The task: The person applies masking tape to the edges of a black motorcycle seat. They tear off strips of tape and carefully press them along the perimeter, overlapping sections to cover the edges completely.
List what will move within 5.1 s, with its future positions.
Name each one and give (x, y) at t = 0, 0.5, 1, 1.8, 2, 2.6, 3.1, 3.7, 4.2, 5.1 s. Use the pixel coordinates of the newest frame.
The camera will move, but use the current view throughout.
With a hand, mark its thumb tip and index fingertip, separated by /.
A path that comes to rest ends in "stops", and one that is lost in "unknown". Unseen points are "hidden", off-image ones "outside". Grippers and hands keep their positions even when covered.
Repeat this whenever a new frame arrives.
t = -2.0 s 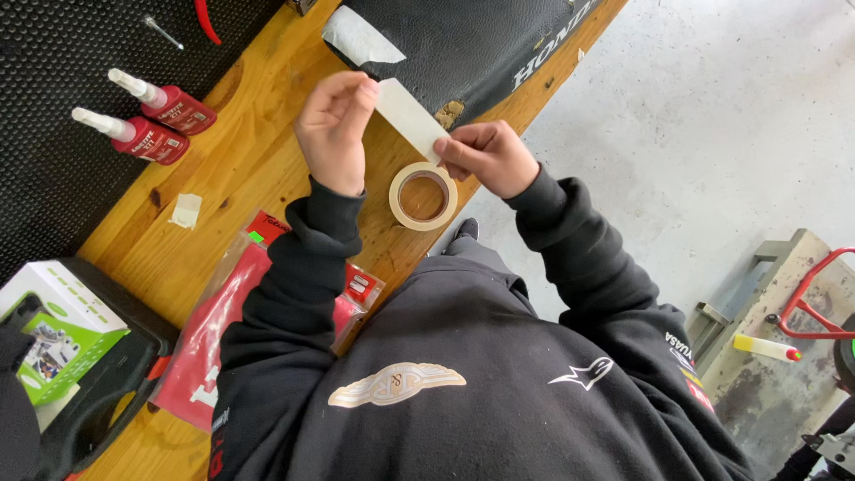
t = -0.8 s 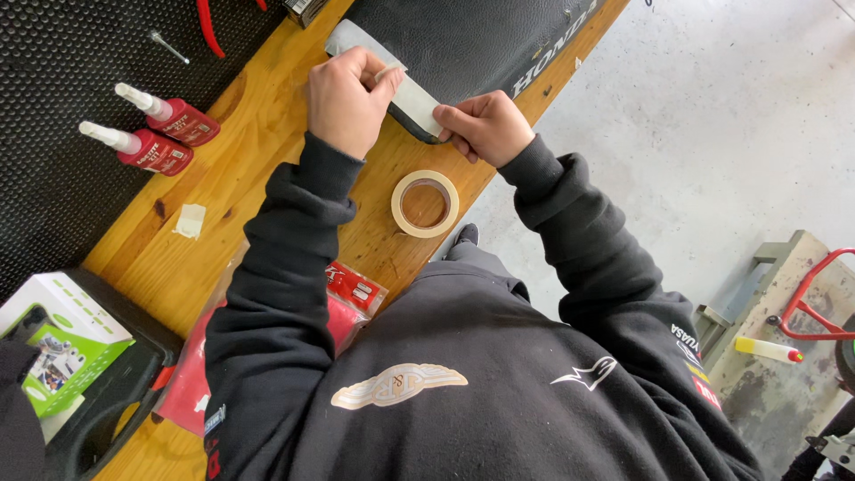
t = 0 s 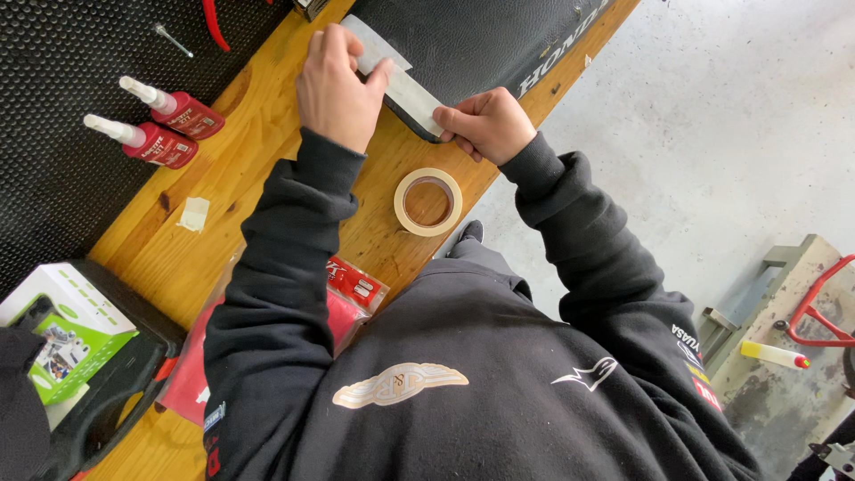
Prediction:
left hand: (387, 64)/(354, 57) (429, 94)/(418, 100) (402, 62)/(389, 110) (411, 73)/(389, 113) (390, 54)/(381, 106) (382, 82)/(411, 89) (380, 84)/(405, 88) (423, 102)/(418, 123) (440, 125)/(419, 101) (455, 145)/(432, 104)
right hand: (437, 111)/(449, 142) (435, 111)/(447, 143) (436, 114)/(449, 145) (438, 117)/(450, 146) (438, 117)/(450, 147) (438, 117)/(452, 147) (439, 118)/(451, 147) (438, 123)/(467, 155) (464, 125)/(460, 158) (468, 126)/(455, 160)

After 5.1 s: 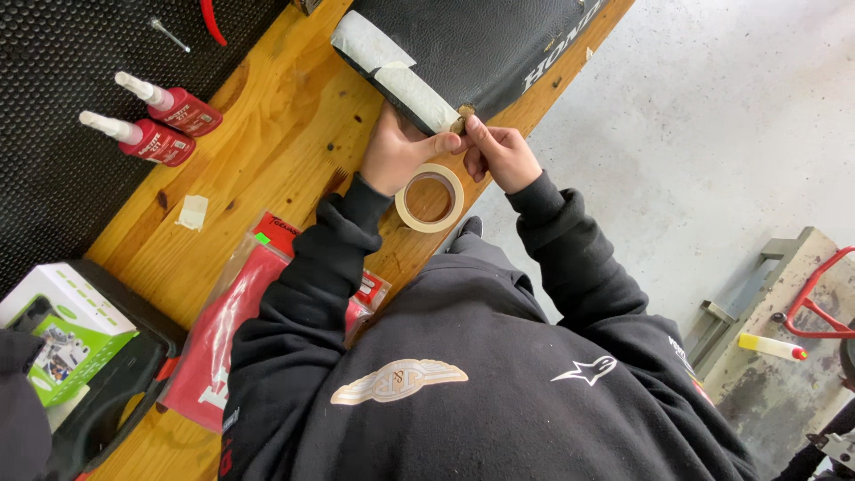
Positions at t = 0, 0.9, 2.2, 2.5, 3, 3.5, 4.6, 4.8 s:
left hand: (459, 138)/(435, 96) (453, 117)/(448, 132) (457, 129)/(443, 123) (454, 131)/(439, 123) (453, 127)/(435, 126) (457, 128)/(436, 125) (451, 131)/(444, 151) (457, 128)/(450, 148)
right hand: (471, 119)/(457, 154) (452, 127)/(450, 145) (461, 115)/(453, 139) (460, 114)/(454, 139) (460, 116)/(459, 139) (460, 116)/(455, 137) (462, 191)/(467, 194) (454, 218)/(457, 211)

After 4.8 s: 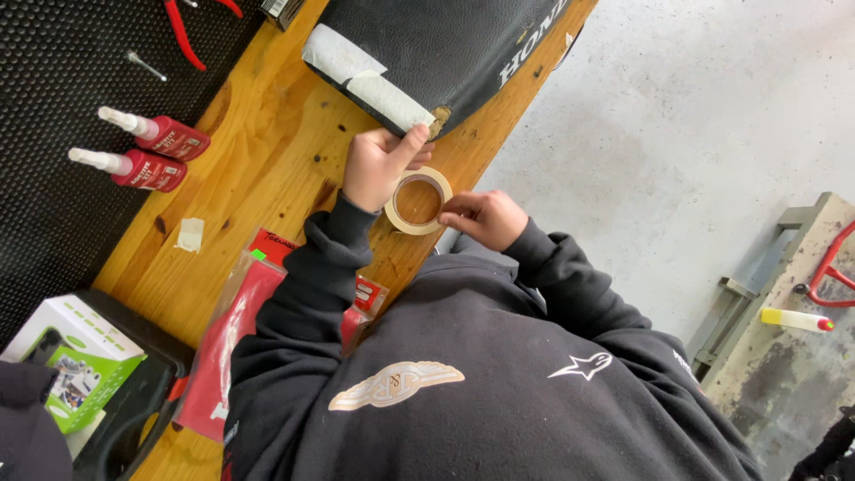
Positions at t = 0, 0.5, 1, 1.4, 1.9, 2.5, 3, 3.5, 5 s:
masking tape roll: (418, 202) (418, 202) (418, 202) (418, 202) (418, 202) (423, 202) (430, 219) (438, 213) (479, 214)
masking tape strip: (390, 102) (386, 98) (353, 90) stops
black Honda motorcycle seat: (436, 51) (438, 46) (420, 39) (415, 42) (404, 46) stops
left hand: (431, 128)/(428, 148) (423, 132)/(424, 145) (401, 133)/(388, 147) (405, 128)/(405, 143) (411, 173)/(396, 195) (367, 177)/(368, 162) (336, 121)/(367, 121) (368, 140)/(374, 154) (362, 201)/(304, 161)
right hand: (441, 218)/(443, 211) (441, 305)/(430, 302) (445, 316)/(457, 306) (452, 309)/(457, 305) (457, 295)/(479, 286) (434, 226)/(431, 208) (450, 217)/(440, 222) (442, 230)/(444, 221) (455, 228)/(454, 225)

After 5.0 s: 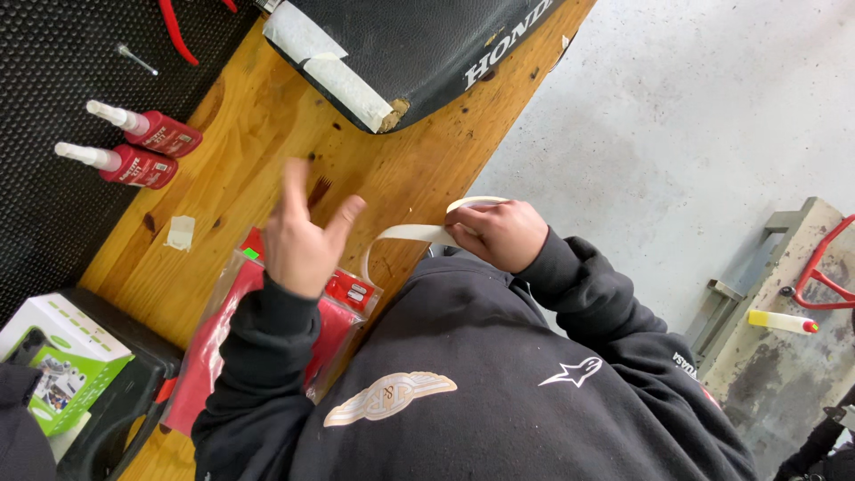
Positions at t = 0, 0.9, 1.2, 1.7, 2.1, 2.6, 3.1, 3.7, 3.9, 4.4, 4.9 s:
masking tape roll: (476, 214) (460, 207) (456, 207) (410, 200) stops
masking tape strip: (398, 234) (412, 275) (395, 262) (379, 227) (383, 223) (380, 210) (396, 143) (394, 106) (395, 108) (395, 106) (388, 115)
left hand: (358, 200)/(299, 158) (427, 246)/(429, 248) (396, 225)/(400, 224) (374, 227)/(371, 223) (402, 213)/(402, 214) (412, 209)/(397, 196) (373, 166)/(370, 182) (362, 125)/(369, 167) (364, 128)/(371, 168) (365, 131)/(369, 166) (365, 135)/(369, 166)
right hand: (452, 228)/(451, 225) (441, 246)/(433, 239) (444, 252)/(440, 247) (396, 241)/(389, 229) (402, 222)/(407, 189) (404, 199)/(407, 198) (441, 109)/(453, 115) (425, 64)/(449, 76) (425, 66)/(449, 75) (433, 63)/(472, 43) (419, 89)/(410, 79)

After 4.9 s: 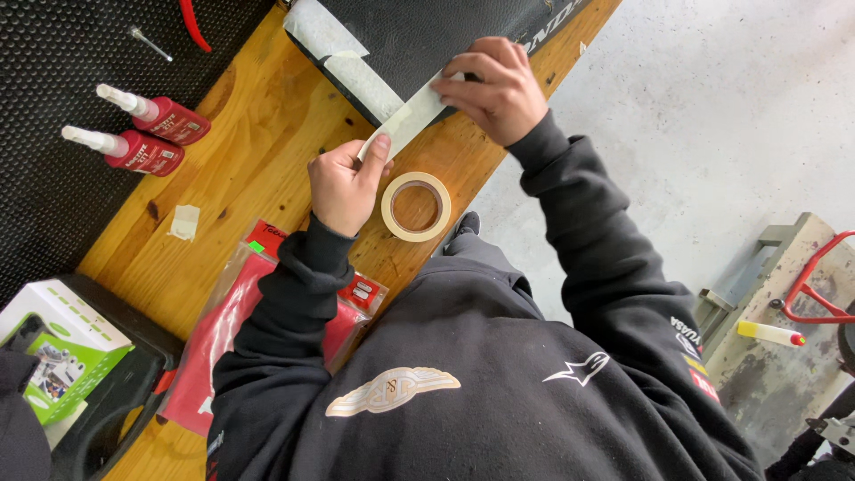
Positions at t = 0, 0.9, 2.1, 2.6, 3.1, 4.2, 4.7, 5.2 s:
masking tape strip: (409, 119) (402, 122) (389, 132) (399, 134) (397, 124) stops
left hand: (385, 138)/(385, 169) (383, 137)/(363, 176) (392, 132)/(379, 140) (413, 126)/(396, 139) (401, 115)/(416, 125) (387, 134)/(386, 138) (382, 136)/(396, 145) (380, 141)/(395, 147)
right hand: (441, 94)/(433, 84) (432, 105)/(419, 101) (415, 111)/(402, 102) (423, 116)/(415, 104) (414, 100)/(406, 95) (383, 120)/(378, 96) (377, 120)/(374, 93) (376, 119)/(369, 95)

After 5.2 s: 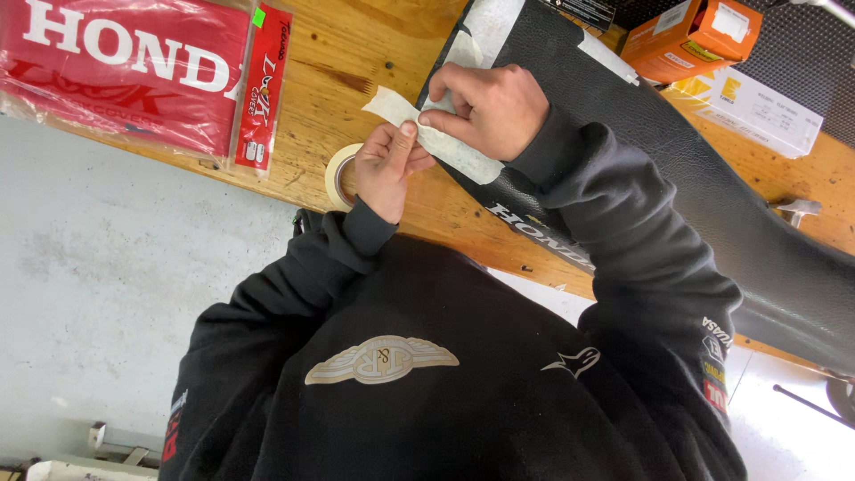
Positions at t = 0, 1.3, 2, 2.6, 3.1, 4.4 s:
left hand: (408, 126)/(410, 144) (413, 136)/(411, 136) (406, 132)/(415, 130) (399, 117)/(424, 110) (412, 112)/(414, 106) (405, 101)/(408, 117)
right hand: (424, 114)/(444, 99) (435, 144)/(456, 112) (435, 147)/(456, 114) (439, 135)/(452, 123) (435, 127)/(453, 119) (432, 134)/(458, 114)

